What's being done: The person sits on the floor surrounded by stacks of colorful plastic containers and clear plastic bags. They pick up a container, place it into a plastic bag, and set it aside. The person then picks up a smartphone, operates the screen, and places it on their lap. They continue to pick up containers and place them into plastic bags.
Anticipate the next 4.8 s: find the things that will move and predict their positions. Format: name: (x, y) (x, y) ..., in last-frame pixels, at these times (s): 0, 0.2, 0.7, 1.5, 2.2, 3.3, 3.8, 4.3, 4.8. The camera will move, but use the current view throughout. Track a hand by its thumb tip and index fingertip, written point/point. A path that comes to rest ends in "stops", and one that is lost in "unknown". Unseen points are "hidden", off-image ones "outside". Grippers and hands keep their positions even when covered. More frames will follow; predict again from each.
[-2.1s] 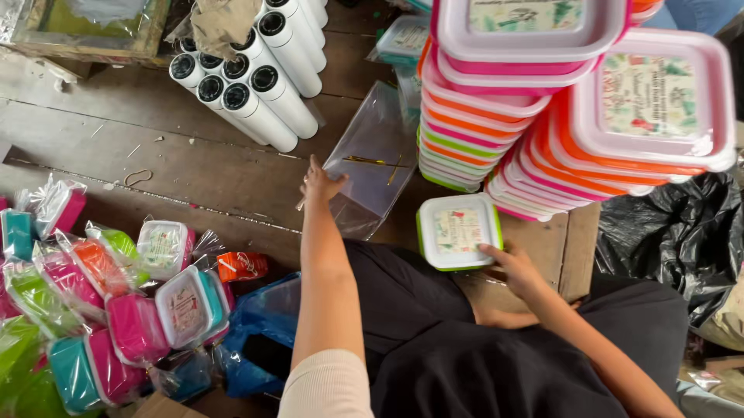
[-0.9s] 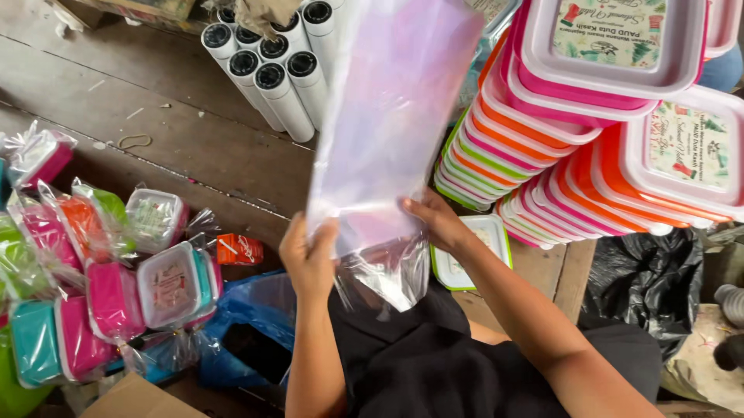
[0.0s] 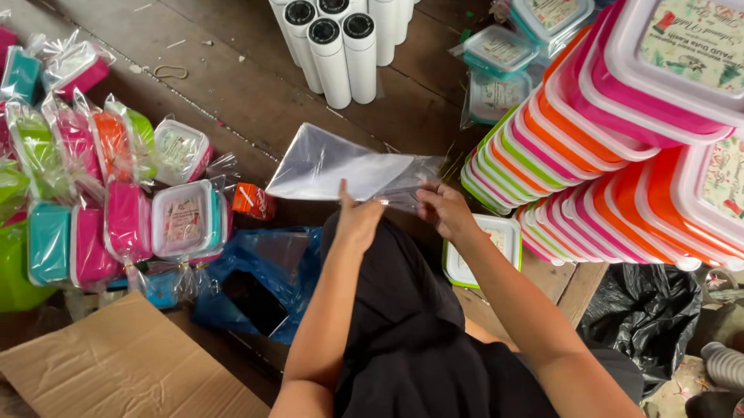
pack of clear plastic bags: (352, 172) (360, 174) (361, 179) (369, 174) (376, 177) (364, 177) (363, 162) (363, 164) (365, 171)
single clear plastic bag: hidden hidden hidden hidden hidden hidden (406, 181) (408, 183) (481, 197)
left hand: (384, 204)/(343, 180) (427, 198)/(392, 150) (389, 160)/(390, 171) (407, 145)/(405, 150) (330, 175)/(305, 161) (286, 159)/(286, 159) (352, 168)/(343, 147) (356, 177)/(338, 151) (468, 219)/(433, 139)
right hand: (415, 191)/(421, 184) (439, 186)/(450, 177) (441, 197)/(438, 196) (419, 195)/(419, 194) (405, 200)/(428, 194) (431, 194)/(436, 206) (435, 184)/(451, 181) (449, 186)/(453, 193) (529, 208)/(519, 215)

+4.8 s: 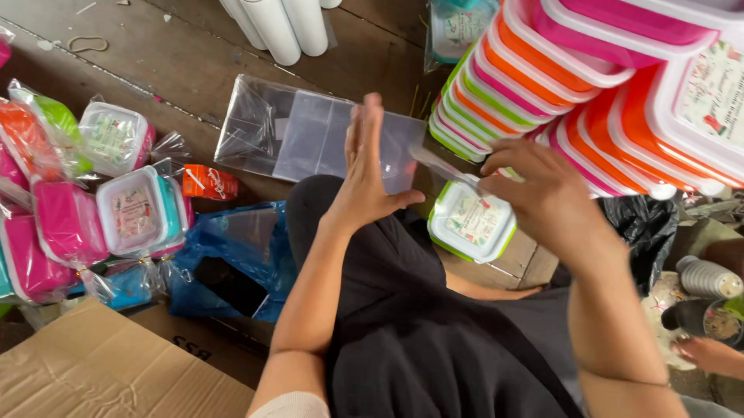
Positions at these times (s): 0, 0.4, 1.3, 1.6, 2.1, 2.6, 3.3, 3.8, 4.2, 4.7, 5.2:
single clear plastic bag: (442, 168) (561, 190) (381, 95) (444, 178) (435, 183) (390, 167) (417, 151) (404, 151) (371, 110) (397, 142) (452, 175)
green container with white lid: (473, 219) (473, 219) (473, 219) (473, 219) (473, 219) (478, 218) (730, 242) (556, 212) (500, 207) (490, 212) (471, 250)
left hand: (430, 194)/(381, 105) (403, 186)/(409, 177) (374, 202)/(367, 201) (428, 212)/(440, 198) (412, 193)/(418, 161) (377, 174)/(366, 143) (392, 193)/(372, 132) (422, 194)/(381, 124) (431, 190)/(397, 148) (491, 229)/(451, 189) (479, 252)/(448, 220)
right hand: (496, 175)/(485, 185) outside (427, 241)/(433, 215) (487, 179)/(477, 189) (498, 177)/(490, 202) (458, 212)/(430, 206) outside (621, 243)/(655, 229) (557, 233)/(592, 227) (540, 238)/(575, 230) (507, 337)/(533, 220)

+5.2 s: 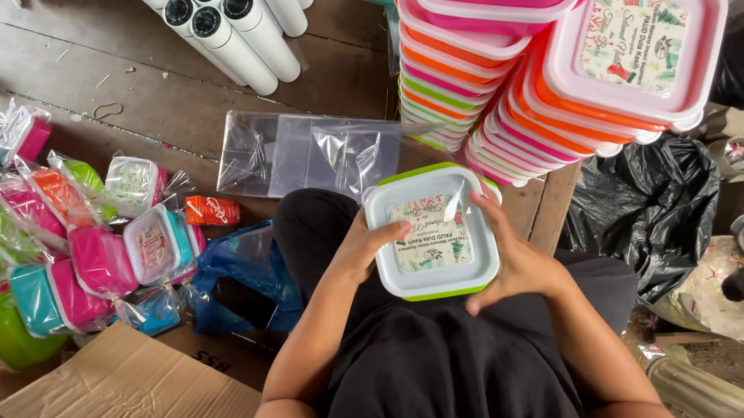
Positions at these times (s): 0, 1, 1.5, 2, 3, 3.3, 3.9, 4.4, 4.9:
single clear plastic bag: (389, 163) (357, 157) (377, 143) (379, 126) (378, 130) (386, 205) (430, 218) (435, 212) (443, 218)
green container with white lid: (431, 232) (401, 187) (417, 198) (404, 161) (398, 154) (392, 218) (443, 221) (445, 223) (453, 219)
left hand: (420, 229)/(400, 205) (395, 207)/(383, 181) (403, 232)/(359, 178) (401, 235)/(360, 195) (359, 205)/(369, 210) (344, 202)/(350, 194) (413, 280)/(395, 175) (439, 223)/(428, 210) (427, 235)/(415, 177)
right hand: (463, 309)/(470, 192) (442, 234)/(454, 184) (451, 272)/(460, 151) (422, 217)/(442, 161) (455, 216)/(437, 191) (440, 227)/(434, 189) (475, 204)/(446, 186) (454, 217)/(464, 212) (512, 188)/(495, 194)

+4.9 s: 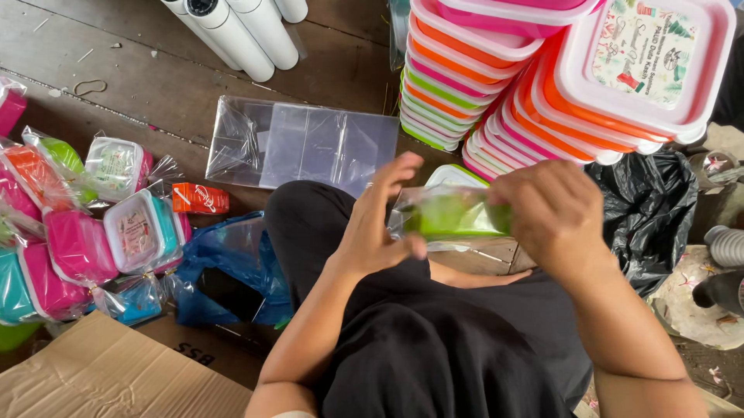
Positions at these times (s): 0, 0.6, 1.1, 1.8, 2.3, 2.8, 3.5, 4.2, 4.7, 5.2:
single clear plastic bag: (444, 214) (474, 195) (524, 261) (494, 217) (517, 213) (479, 203) (338, 134) (356, 97) (357, 72) (344, 71)
green container with white lid: (453, 215) (483, 192) (467, 238) (432, 206) (466, 198) (451, 189) (327, 112) (353, 77) (358, 52) (345, 51)
left hand: (427, 230)/(417, 171) (346, 190)/(342, 162) (383, 199)/(388, 185) (412, 230)/(411, 201) (435, 221)/(402, 153) (437, 205)/(397, 170) (327, 143)/(313, 141) (336, 71)/(330, 90) (346, 91)/(334, 70) (389, 106)/(366, 52)
right hand: (516, 187)/(498, 191) (513, 184)/(515, 195) (555, 249)/(557, 241) (605, 237)/(580, 220) (502, 232)/(513, 176) (473, 240)/(476, 233) (456, 285)/(434, 267) outside (556, 297)/(496, 248) (465, 295)/(450, 278)

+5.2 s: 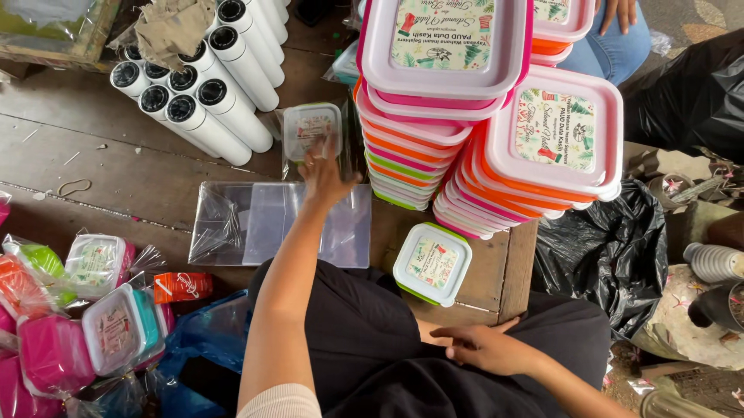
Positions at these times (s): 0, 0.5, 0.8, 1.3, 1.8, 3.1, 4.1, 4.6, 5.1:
single clear plastic bag: (312, 149) (302, 149) (293, 145) stops
smartphone: (212, 382) (212, 382) (212, 382) (212, 382) (212, 382) (212, 382) (194, 373) (204, 372) (190, 335)
left hand: (356, 175)/(329, 132) (314, 197)/(326, 167) (320, 189)/(323, 164) (363, 244)/(348, 229) (346, 233)/(343, 231) (254, 335)/(219, 331) (226, 341)/(191, 352) (227, 354)/(199, 402) (225, 318)/(177, 327)
right hand: (447, 352)/(432, 335) (450, 338)/(435, 328) (451, 337)/(439, 322) (431, 333)/(421, 317) (387, 261)/(379, 251) (349, 263)/(357, 242) (350, 270)/(348, 252) (355, 278)/(351, 260) (351, 260)/(346, 237)

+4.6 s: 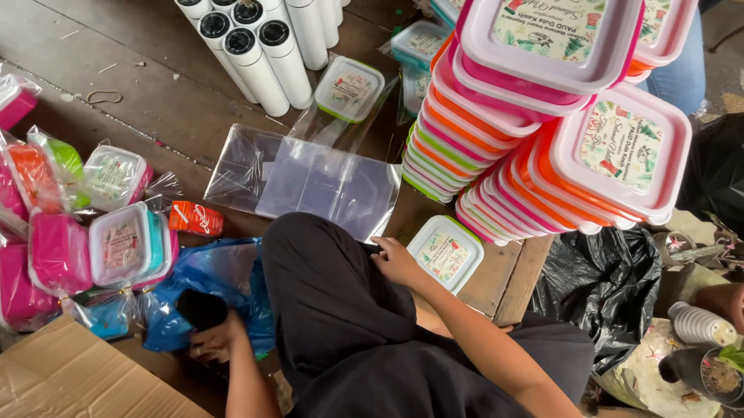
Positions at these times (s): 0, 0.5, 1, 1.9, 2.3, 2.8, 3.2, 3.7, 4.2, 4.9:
smartphone: (203, 311) (219, 267) (361, 180) (420, 181) (427, 185) (434, 187) (435, 202) (438, 208) (446, 218) (452, 222)
left hand: (225, 301)/(188, 340) (247, 262)/(197, 259) (401, 201)/(352, 175) (376, 196)/(398, 162) (381, 203)/(405, 165) (392, 213)/(412, 170) (401, 220)/(415, 179) (413, 230)/(426, 186) (421, 252)/(422, 192) (418, 248)/(437, 198)
right hand: (372, 256)/(370, 238) (381, 235)/(380, 213) (393, 228)/(387, 191) (456, 211)/(454, 167) (470, 219)/(470, 170) (458, 241)/(460, 189) (458, 245)/(467, 183) (464, 236)/(474, 171) (463, 247)/(467, 176) (453, 239)/(454, 174)

